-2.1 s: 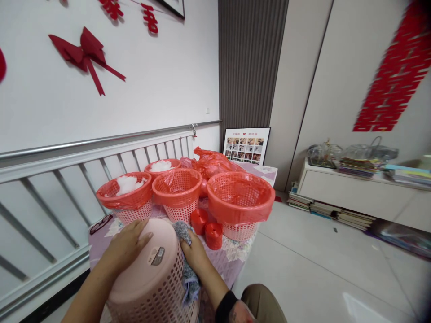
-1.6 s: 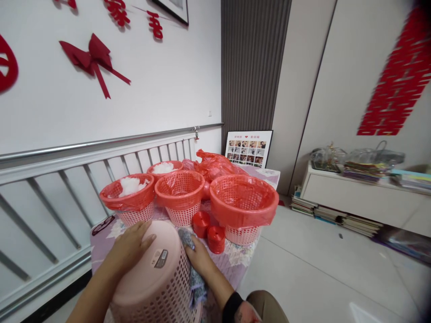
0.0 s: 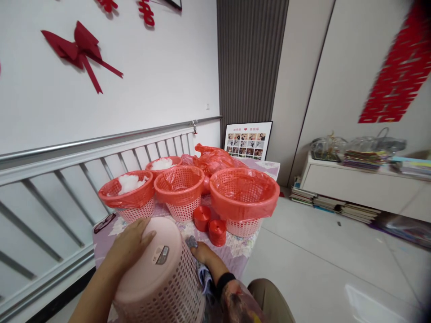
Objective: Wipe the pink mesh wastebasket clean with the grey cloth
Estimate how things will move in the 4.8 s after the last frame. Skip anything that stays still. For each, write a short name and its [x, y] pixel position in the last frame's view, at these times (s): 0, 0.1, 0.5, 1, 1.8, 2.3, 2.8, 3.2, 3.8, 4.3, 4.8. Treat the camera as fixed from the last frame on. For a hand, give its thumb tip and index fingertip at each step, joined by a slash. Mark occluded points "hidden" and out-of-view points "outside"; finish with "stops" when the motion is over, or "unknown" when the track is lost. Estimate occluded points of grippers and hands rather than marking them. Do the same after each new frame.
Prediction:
grey cloth: [202, 272] [206, 278] [205, 288] [201, 259] [199, 270] [195, 267] [187, 259] [200, 276] [181, 280] [202, 298] [171, 305]
right hand: [187, 241]/[189, 236] [189, 248]/[190, 244] [204, 295]/[196, 286] [197, 252]/[193, 235] [195, 259]/[193, 251] [190, 271]/[191, 256] [182, 275]/[185, 253] [196, 287]/[197, 269] [174, 310]/[174, 281] [200, 321]/[198, 294] [175, 312]/[177, 304]

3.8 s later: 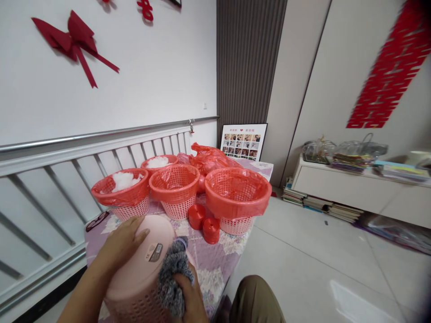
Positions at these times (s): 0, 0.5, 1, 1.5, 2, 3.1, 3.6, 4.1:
grey cloth: [174, 275] [194, 293] [163, 300] [173, 292] [182, 284] [196, 281] [170, 234] [168, 220]
right hand: [167, 304]/[168, 276] [192, 315]/[191, 289] [168, 307]/[169, 299] unknown

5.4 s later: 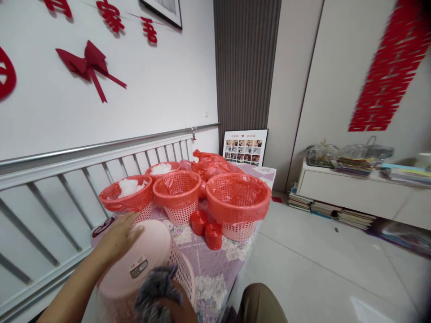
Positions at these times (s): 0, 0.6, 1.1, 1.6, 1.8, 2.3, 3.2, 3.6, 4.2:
pale pink mesh wastebasket: [141, 274] [150, 277] [147, 275] [146, 276] [142, 275] [146, 276] [148, 276] [144, 274] [149, 274]
grey cloth: [156, 293] [165, 235] [187, 271] [189, 275] [178, 259] [191, 276] [192, 277] [176, 256] [192, 277]
left hand: [142, 225]/[138, 213] [139, 232]/[135, 225] stops
right hand: [159, 306]/[160, 280] [156, 230]/[157, 227] [173, 242]/[175, 238] [185, 262]/[182, 254] [175, 252]/[173, 238] [187, 271]/[186, 258] [186, 267]/[184, 259] [172, 262]/[173, 239] [190, 281]/[188, 265]

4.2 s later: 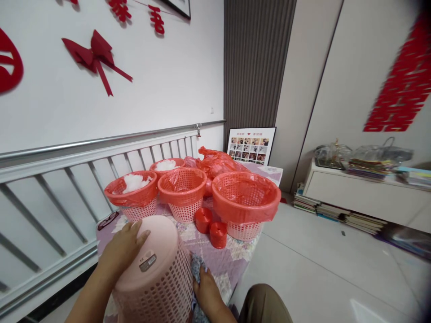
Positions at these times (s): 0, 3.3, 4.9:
grey cloth: [197, 276] [211, 275] [197, 267]
left hand: [145, 231]/[140, 222] [145, 231]/[141, 223] [152, 225]/[152, 215]
right hand: [194, 281]/[192, 264] [209, 286]/[203, 267] [186, 243]/[187, 239]

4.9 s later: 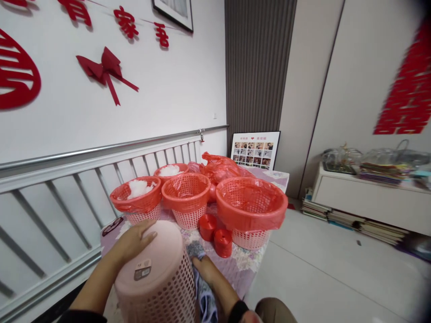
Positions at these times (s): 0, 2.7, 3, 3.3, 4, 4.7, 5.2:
grey cloth: [201, 276] hidden [199, 276] [182, 240] [197, 277] [190, 270] [183, 264]
left hand: [156, 232]/[155, 221] [150, 238]/[146, 224] stops

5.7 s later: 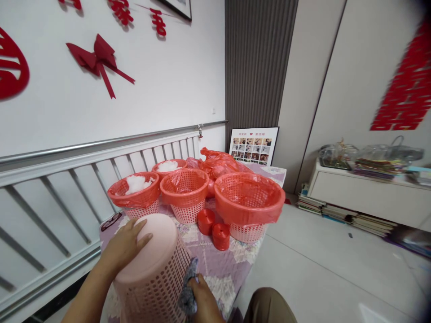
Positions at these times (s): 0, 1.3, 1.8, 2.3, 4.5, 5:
pale pink mesh wastebasket: [152, 270] [158, 261] [157, 259] [156, 264] [152, 259] [147, 260]
grey cloth: [189, 289] hidden hidden [200, 268] hidden [186, 246]

